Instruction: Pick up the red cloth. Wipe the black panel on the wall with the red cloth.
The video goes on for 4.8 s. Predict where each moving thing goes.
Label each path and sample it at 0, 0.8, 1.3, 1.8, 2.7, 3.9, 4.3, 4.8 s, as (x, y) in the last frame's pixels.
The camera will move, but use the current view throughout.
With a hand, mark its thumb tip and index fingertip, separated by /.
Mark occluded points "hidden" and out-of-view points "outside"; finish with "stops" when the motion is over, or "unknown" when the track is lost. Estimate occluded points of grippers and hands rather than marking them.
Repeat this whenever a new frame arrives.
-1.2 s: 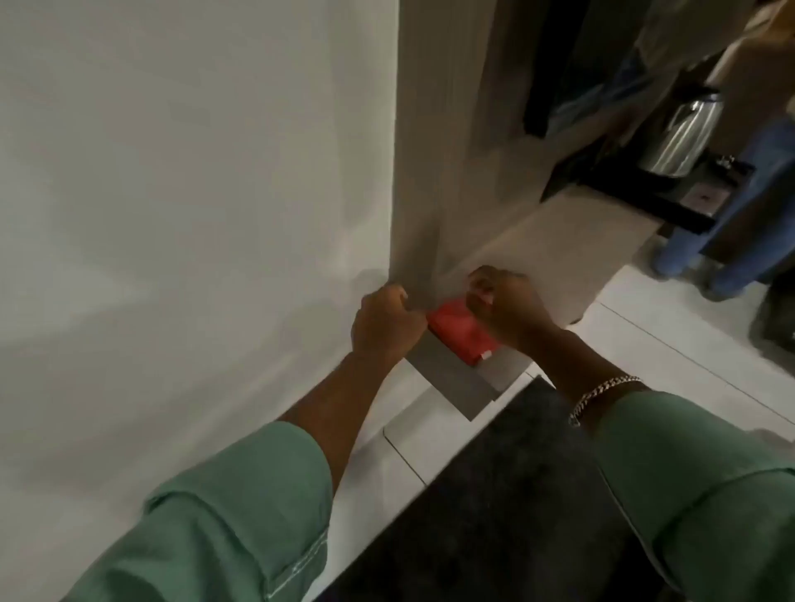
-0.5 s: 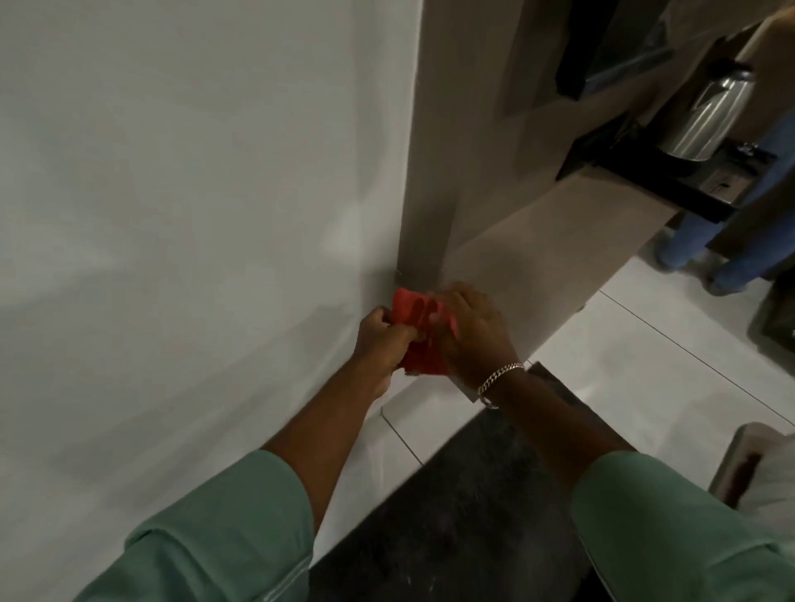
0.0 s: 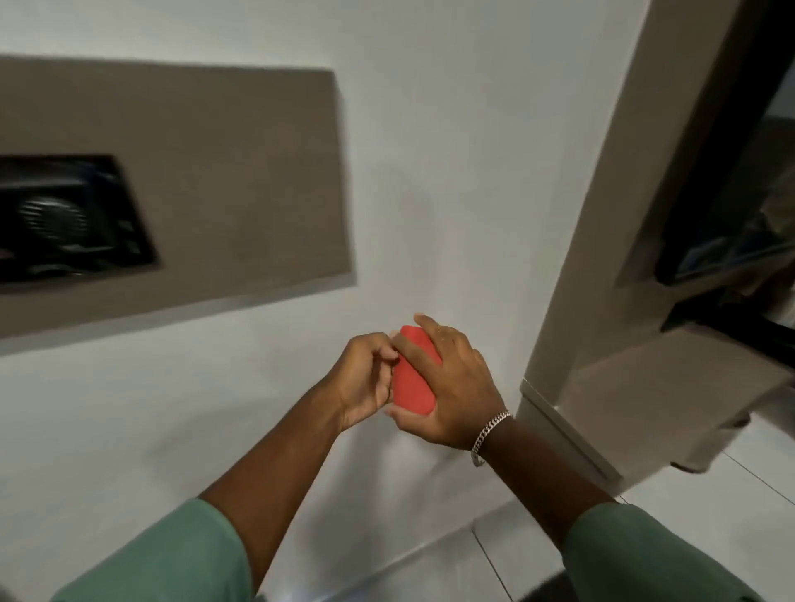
red cloth: (415, 370) outside (22, 204) (35, 216) (41, 208) (59, 236) (67, 237) (82, 252)
left hand: (398, 360)/(423, 355) outside outside outside outside outside outside outside
right hand: (385, 411)/(394, 333) outside/(36, 125) (13, 208)/(43, 130) (42, 237)/(20, 162) (46, 217)/(46, 136) (71, 236)/(104, 175) (73, 262)/(69, 194) (93, 267)/(102, 210)

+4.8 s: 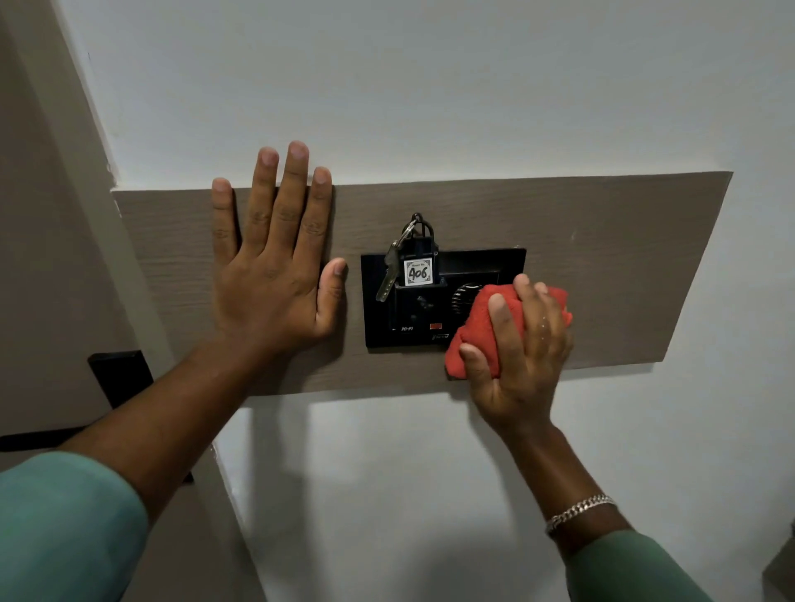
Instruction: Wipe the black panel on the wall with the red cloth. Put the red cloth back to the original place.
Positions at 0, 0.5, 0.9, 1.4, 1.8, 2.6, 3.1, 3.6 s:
red cloth: (499, 330) (512, 283) (428, 302) (444, 281) (463, 306) (616, 303) outside outside
left hand: (338, 249)/(313, 164) (337, 248)/(311, 162) (338, 251)/(313, 165) (337, 253)/(311, 168) (342, 263)/(303, 159) (575, 335)/(580, 307) outside outside
right hand: (466, 337)/(495, 291) (494, 286)/(539, 236) (405, 300)/(439, 249) (429, 281)/(468, 221) (427, 342)/(443, 271) (570, 333)/(641, 225) outside outside

